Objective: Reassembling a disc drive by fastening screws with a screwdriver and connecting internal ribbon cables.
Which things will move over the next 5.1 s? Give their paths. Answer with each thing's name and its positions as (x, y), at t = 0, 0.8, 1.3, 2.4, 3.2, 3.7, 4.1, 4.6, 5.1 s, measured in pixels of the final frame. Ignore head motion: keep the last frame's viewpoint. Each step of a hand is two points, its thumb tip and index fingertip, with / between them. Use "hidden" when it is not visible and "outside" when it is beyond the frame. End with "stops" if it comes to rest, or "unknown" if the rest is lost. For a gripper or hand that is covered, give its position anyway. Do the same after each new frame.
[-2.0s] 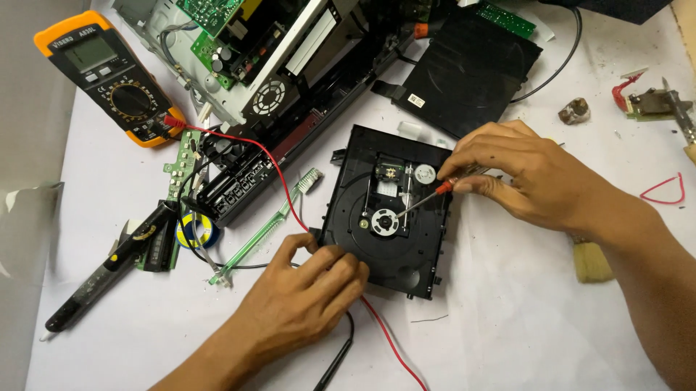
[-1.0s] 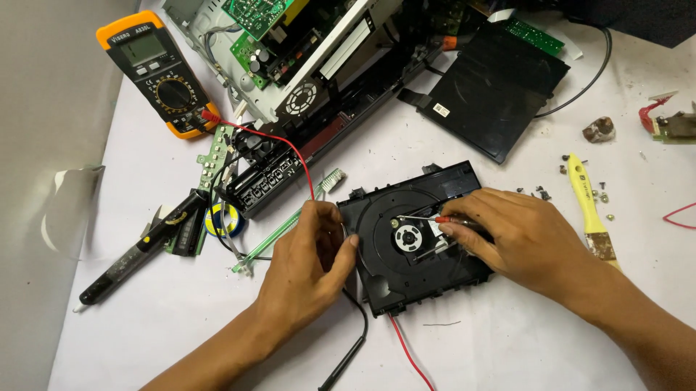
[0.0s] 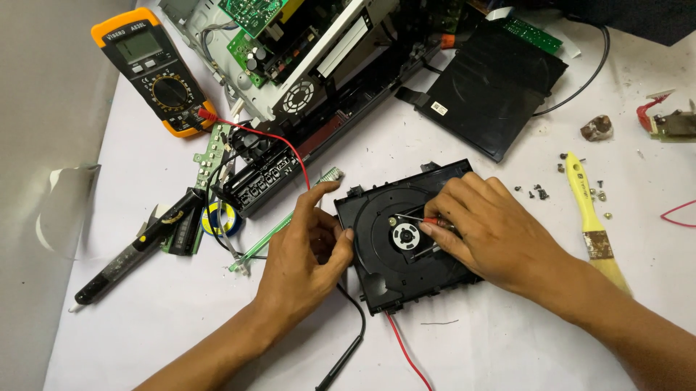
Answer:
left hand: (348, 237)/(342, 193) (345, 234)/(349, 197) (347, 228)/(349, 200) (345, 224)/(344, 204) (340, 231)/(340, 204) (350, 246)/(367, 258) (354, 245)/(359, 259) stops

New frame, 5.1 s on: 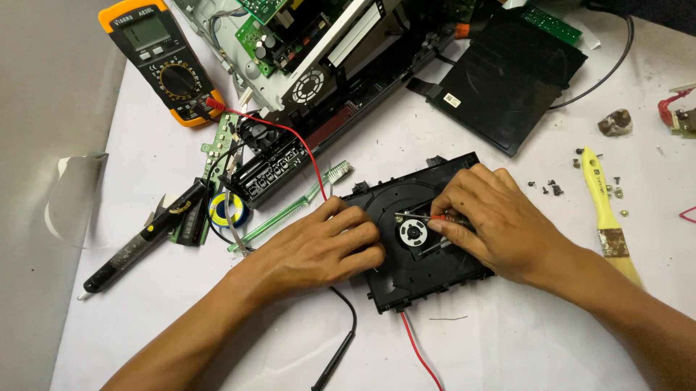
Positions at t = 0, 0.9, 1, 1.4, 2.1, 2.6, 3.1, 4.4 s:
screwdriver with red collar: (446, 218) (445, 218) (445, 218) (446, 218) (467, 236) (461, 238) (464, 237) (459, 242)
left hand: (367, 239)/(370, 255) (370, 242)/(371, 256) (372, 243)/(372, 256) (372, 243)/(372, 255) (374, 241)/(371, 253) (375, 242)/(372, 254) (377, 239)/(375, 253) (378, 270)/(384, 283)
right hand: (434, 225)/(438, 216) (433, 227)/(435, 217) (433, 227)/(435, 216) (435, 229)/(437, 213) (474, 248)/(459, 227) (461, 249)/(452, 233) (463, 246)/(453, 233) (455, 250)/(447, 238)

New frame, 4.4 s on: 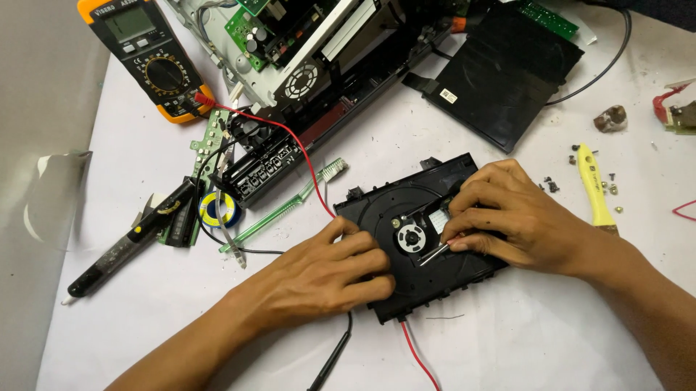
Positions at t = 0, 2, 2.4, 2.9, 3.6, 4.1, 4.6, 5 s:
black disc drive mechanism: (422, 237) (440, 233) (432, 237) (434, 238) stops
screwdriver with red collar: (457, 240) (519, 185) (529, 184) (535, 184) (520, 220) (512, 211) stops
left hand: (375, 271)/(381, 283) (389, 360)/(386, 341) (355, 221)/(333, 202) (364, 233)/(355, 203) (364, 228)/(359, 193) (364, 229)/(354, 195) (367, 242)/(357, 195) (370, 236)/(357, 191)
right hand: (453, 248)/(445, 236) (525, 197)/(515, 170) (528, 192)/(537, 172) (536, 190)/(547, 174) (520, 230)/(538, 220) (514, 222)/(537, 213) (507, 222)/(528, 207) (513, 220)/(529, 203)

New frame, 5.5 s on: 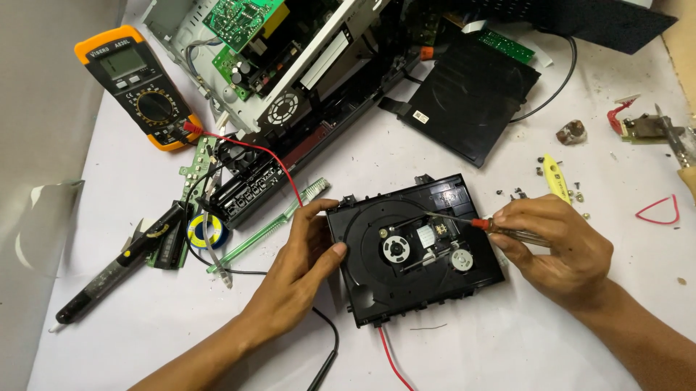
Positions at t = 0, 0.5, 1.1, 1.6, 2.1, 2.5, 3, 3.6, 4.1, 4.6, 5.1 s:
screwdriver with red collar: (486, 226) (484, 254) (448, 279) (435, 288) (431, 289) (426, 307) (431, 303) (538, 248) (557, 308) (526, 276) (518, 266)
left hand: (341, 244)/(340, 207) (332, 236)/(331, 194) (335, 243)/(334, 197) (337, 245)/(334, 198) (339, 250)/(334, 201) (340, 252)/(337, 203) (338, 252)/(339, 204) (334, 238)/(333, 195) (334, 235)/(328, 192) (335, 238)/(330, 195) (337, 240)/(331, 197)
right hand: (491, 236)/(505, 222) (493, 266)/(507, 254) (455, 290)/(460, 277) (442, 300)/(446, 290) (427, 296)/(444, 287) (410, 319)/(423, 302) (418, 317)/(432, 296) (562, 242)/(561, 233) (579, 325)/(591, 299) (535, 293)/(534, 273) (528, 282)/(521, 260)

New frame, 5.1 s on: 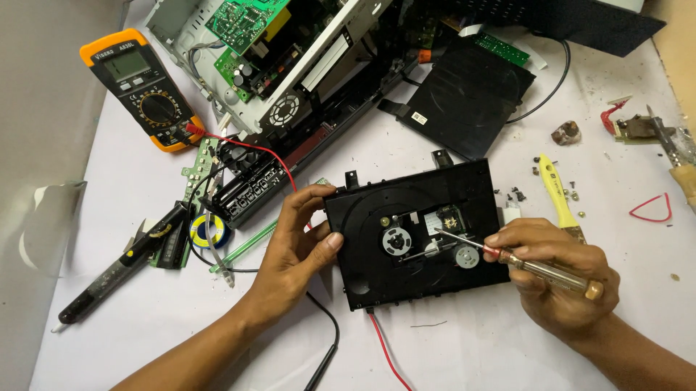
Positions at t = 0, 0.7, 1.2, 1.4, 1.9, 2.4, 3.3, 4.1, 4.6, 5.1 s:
black disc drive mechanism: (415, 234) (410, 231) (411, 228) (414, 217) (426, 267) (423, 256) (414, 254) (410, 254) (412, 254) (415, 251)
screwdriver with red collar: (513, 261) (494, 254) (611, 243) (585, 208) (552, 255) (533, 271) (470, 240) (469, 259) (478, 230) (572, 196)
small black plastic cover plate: hidden hidden hidden hidden (477, 261) (477, 261) (451, 241) (442, 221) (444, 221) (509, 195)
left hand: (337, 237)/(331, 195) (340, 237)/(332, 194) (335, 237)/(322, 196) (330, 266)/(308, 236) (357, 334)/(391, 345) (391, 357)/(409, 353) (400, 347)/(410, 348) (399, 346)/(408, 347) stops
right hand: (523, 275)/(516, 255) (492, 271)/(499, 244) (640, 264)/(615, 246) (560, 209)/(542, 193) (519, 226)/(556, 183) (510, 223)/(500, 212) (434, 270)/(439, 208) (450, 237)/(445, 229) (448, 247)/(452, 207) (534, 188)/(532, 186)

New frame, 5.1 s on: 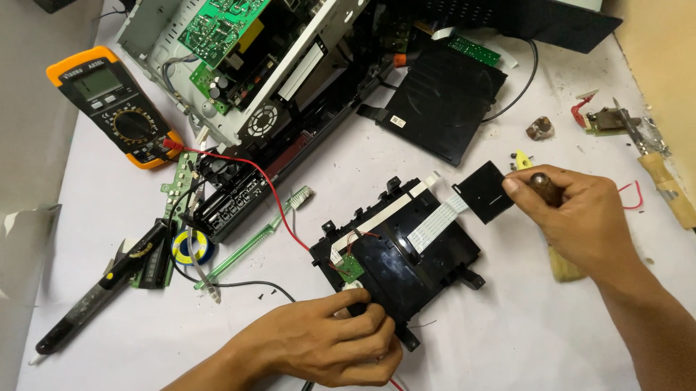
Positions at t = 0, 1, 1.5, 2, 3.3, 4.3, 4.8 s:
screwdriver with red collar: (546, 190) (539, 194) (515, 228) (486, 285) (471, 283) (475, 287) (459, 277)
small black plastic cover plate: (485, 192) (478, 216) (457, 255) (432, 310) (426, 330) (431, 229) (414, 253)
left hand: (384, 348)/(393, 345) (392, 353)/(396, 343) (397, 366)/(393, 324) (393, 324)/(399, 305) (410, 340)/(403, 314) (385, 294)/(385, 283) (397, 312)/(402, 271)
right hand: (509, 184)/(508, 183) (503, 202)/(491, 207) (480, 240)/(466, 238) (448, 298)/(433, 301) (439, 303)/(421, 316) (449, 261)/(451, 242) (424, 256)/(418, 252)

